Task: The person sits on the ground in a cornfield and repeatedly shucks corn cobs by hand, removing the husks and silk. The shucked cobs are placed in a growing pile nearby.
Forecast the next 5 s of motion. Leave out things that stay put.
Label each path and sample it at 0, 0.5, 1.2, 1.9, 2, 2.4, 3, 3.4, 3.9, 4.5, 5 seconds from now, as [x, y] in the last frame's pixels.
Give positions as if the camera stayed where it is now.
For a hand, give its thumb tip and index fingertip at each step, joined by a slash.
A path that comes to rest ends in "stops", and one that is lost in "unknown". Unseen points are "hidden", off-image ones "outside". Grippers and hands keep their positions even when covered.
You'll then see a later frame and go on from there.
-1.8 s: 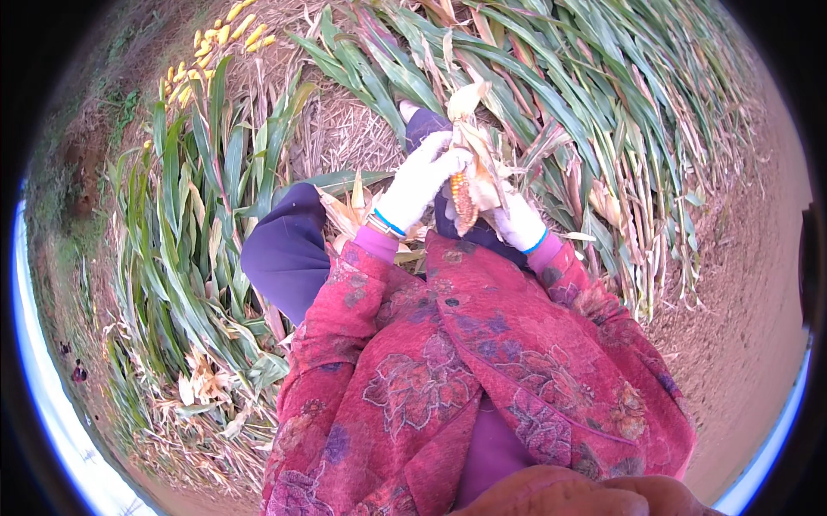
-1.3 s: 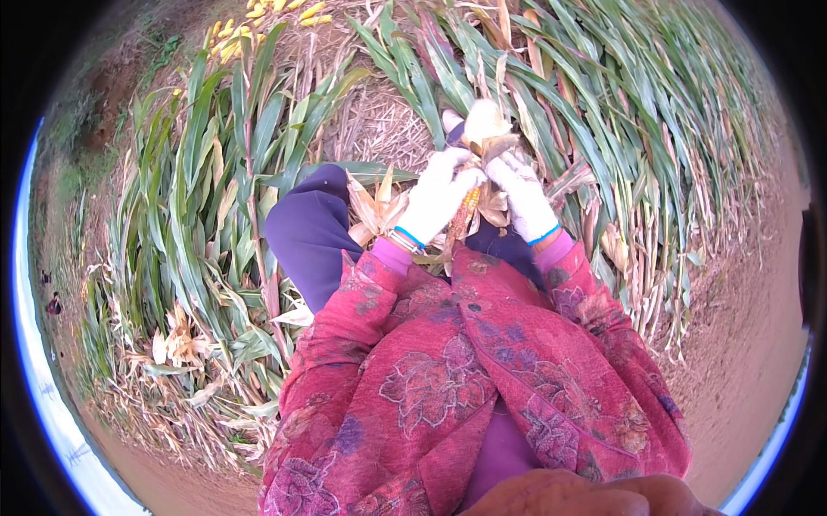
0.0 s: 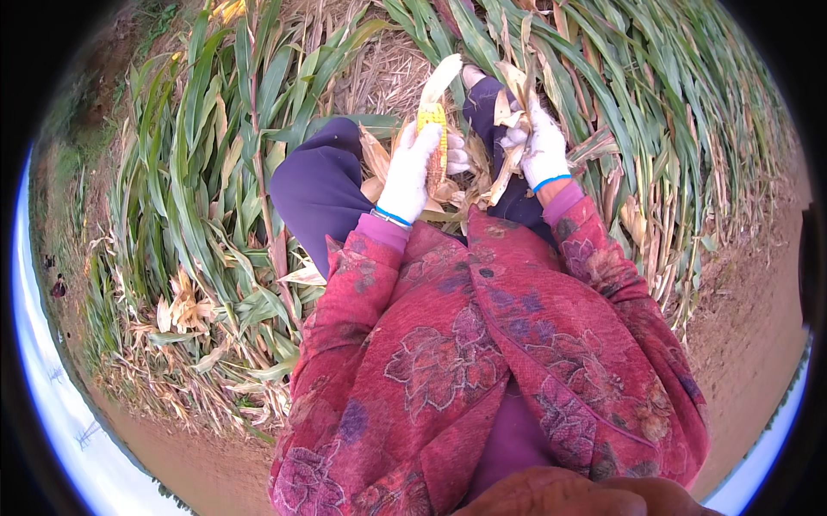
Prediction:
small yellow corn cob: [433, 144] [440, 171] outside hidden hidden hidden hidden hidden hidden hidden hidden
corn stalk with red-edged leaves: hidden hidden [524, 149] [520, 151] [521, 148] [531, 125] [512, 107] [513, 119] [512, 115] stops
corn ear with pale husk: hidden hidden [607, 192] [587, 193] [589, 193] [572, 165] [572, 166] [595, 173] [576, 163] [577, 151] [574, 165]
left hand: [438, 129]/[445, 122] [436, 150]/[456, 155] outside/[375, 5] [493, 63]/[496, 69] [518, 72]/[519, 76] [567, 117]/[557, 108] [542, 108]/[543, 107] [541, 107]/[539, 111] stops
right hand: [523, 105]/[511, 110] [461, 154]/[455, 136] [598, 214]/[612, 214] [580, 213]/[586, 216] [578, 215]/[584, 218] [548, 231]/[570, 222] [577, 112]/[577, 106] [622, 137]/[618, 129] [583, 110]/[584, 113] [603, 118]/[601, 118] [571, 112]/[587, 106]

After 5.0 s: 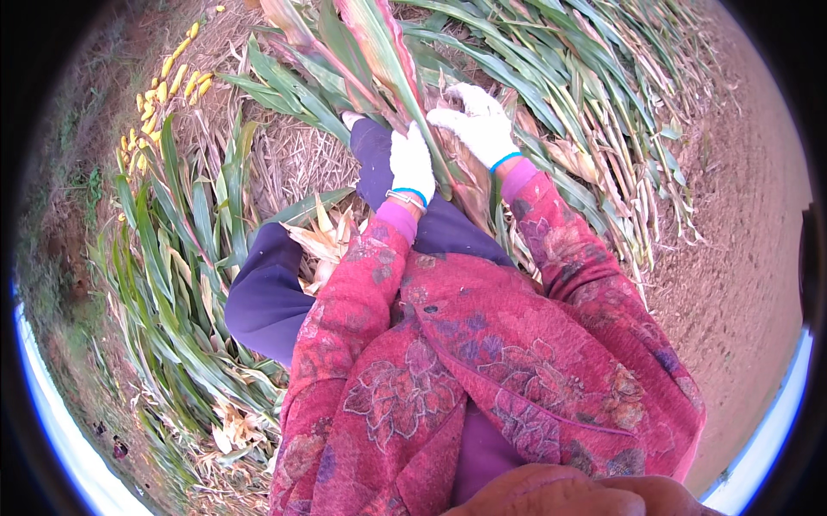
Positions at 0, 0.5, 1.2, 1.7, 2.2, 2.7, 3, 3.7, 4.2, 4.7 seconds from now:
corn ear with pale husk: [465, 161] [464, 165] [456, 161] [472, 151] [467, 153] [471, 166] [481, 169] [458, 148] [465, 150] [473, 175]
right hand: [428, 116]/[448, 94] [438, 120]/[450, 109] [456, 122]/[458, 118] [494, 217]/[494, 213] [427, 101]/[440, 84] [442, 109]/[456, 96] [466, 122]/[481, 112] [475, 200]/[482, 186] [426, 105]/[434, 89] [452, 135]/[445, 121]

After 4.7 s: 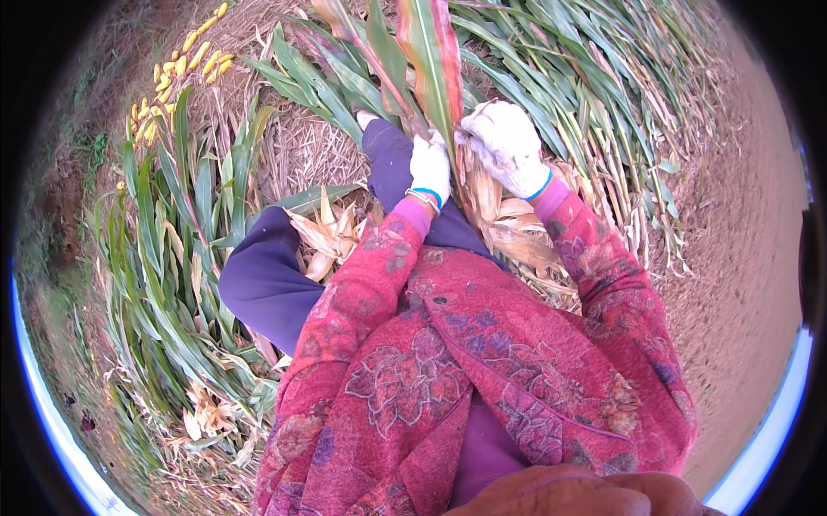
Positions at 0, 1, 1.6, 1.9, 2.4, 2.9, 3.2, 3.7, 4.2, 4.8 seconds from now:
corn stalk with red-edged leaves: [423, 133] [421, 135] [418, 132] [420, 135] [422, 139] [426, 143] [420, 138] [424, 137] [262, 224] [262, 224]
corn ear with pale husk: [482, 181] [477, 179] [470, 171] [471, 174] [483, 183] [518, 196] [510, 220] [538, 208] [499, 128] [369, 173]
left hand: [436, 134]/[436, 127] [459, 135]/[454, 126] [441, 126]/[442, 127] [438, 131]/[437, 128] [449, 136]/[451, 134] [454, 134]/[452, 138] [444, 128]/[442, 131] [440, 125]/[441, 124] [469, 142]/[465, 113] [342, 160]/[370, 139]
right hand: [467, 141]/[462, 126] [470, 148]/[473, 136] [508, 257]/[500, 248] [534, 237]/[537, 222] [470, 136]/[471, 118] [554, 163]/[556, 165] [551, 227]/[545, 211] [564, 233]/[550, 225] [540, 165]/[514, 163] [422, 149]/[416, 164]

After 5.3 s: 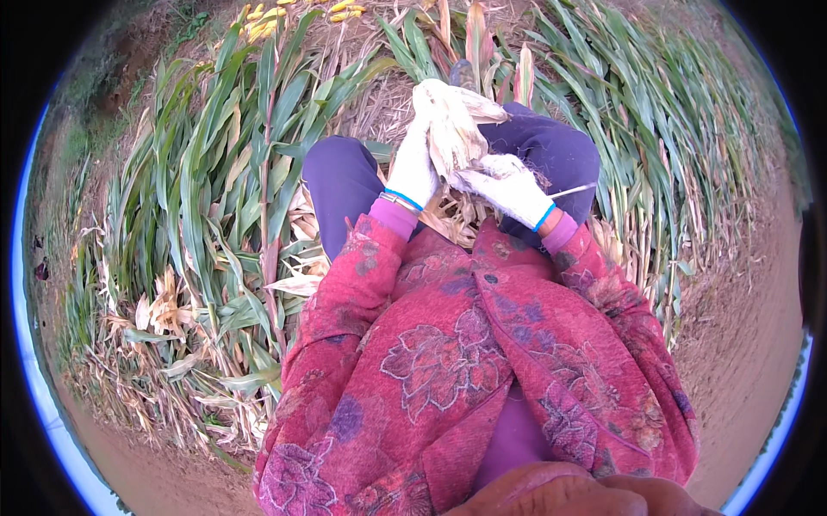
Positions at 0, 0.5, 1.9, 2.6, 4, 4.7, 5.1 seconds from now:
corn ear with tan husk: hidden hidden [591, 189] [581, 189] [615, 227] [585, 247] [631, 243]
left hand: [424, 110]/[447, 102] [422, 115]/[449, 114] [451, 175]/[440, 156] [429, 188]/[423, 177] [442, 187]/[439, 179] [456, 175]/[454, 168] [472, 151]/[475, 150]
right hand: [463, 183]/[459, 174] [490, 145]/[479, 151] [605, 235]/[601, 233] [569, 200]/[582, 203] [632, 250]/[635, 248] [579, 267]/[561, 271] [610, 279]/[596, 277]

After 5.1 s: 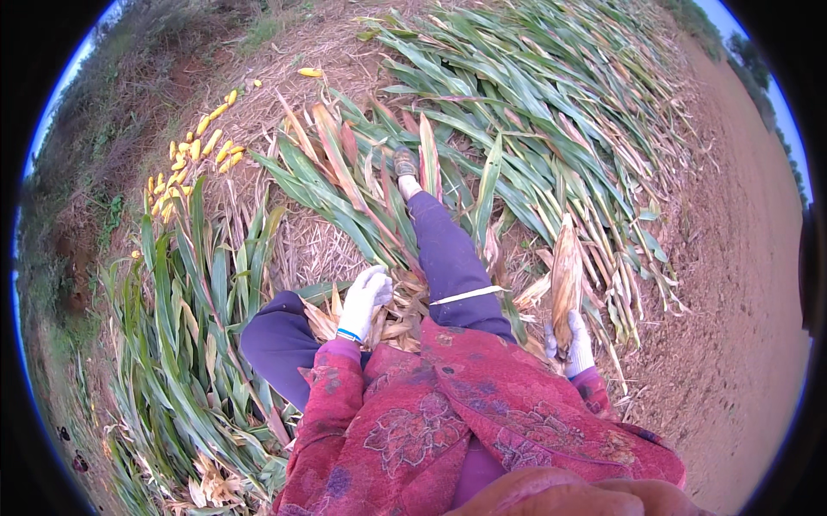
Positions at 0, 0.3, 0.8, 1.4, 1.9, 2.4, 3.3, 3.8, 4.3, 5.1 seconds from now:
corn ear with tan husk: [566, 277] [454, 212] [336, 280] [348, 307] [343, 321] [364, 313] [344, 319] [343, 317] [315, 304] [314, 299]
left hand: [378, 276]/[384, 269] [387, 234]/[389, 215] [331, 255]/[328, 241] [323, 274]/[340, 259] [319, 280]/[357, 268] [373, 293]/[362, 273] [329, 285]/[338, 270] [318, 281]/[325, 263] [302, 275]/[320, 260] [270, 275]/[288, 258]
right hand: [568, 310]/[554, 314] [472, 259]/[464, 250] [385, 324]/[395, 315] [388, 318]/[370, 292] [352, 318]/[328, 299] [344, 292]/[344, 275] [329, 283]/[321, 259] [301, 279]/[300, 266] [364, 332]/[357, 323] [348, 317]/[345, 276]

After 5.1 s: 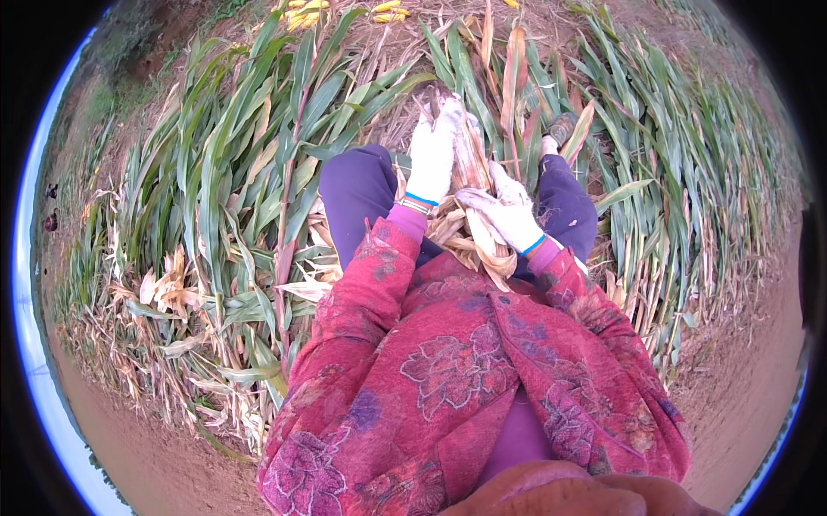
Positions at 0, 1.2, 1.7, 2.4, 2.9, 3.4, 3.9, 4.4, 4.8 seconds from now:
corn ear with tan husk: [468, 155] [523, 152] [539, 140] [492, 149] [487, 147] [452, 131] [445, 154] [451, 188] [434, 183]
left hand: [438, 107]/[461, 107] [437, 128]/[465, 144] [487, 163]/[467, 118] [496, 195]/[503, 170] [492, 193]/[497, 170] [440, 166]/[457, 153] [411, 122]/[434, 109] [439, 153]/[445, 147] [423, 151]/[419, 143]
right hand: [470, 196]/[483, 163] [546, 105]/[542, 109] [591, 88]/[561, 89] [510, 126]/[507, 108] [500, 136]/[503, 125] [496, 221]/[496, 209] [480, 211]/[481, 171] [463, 229]/[477, 203] [465, 215]/[473, 205]

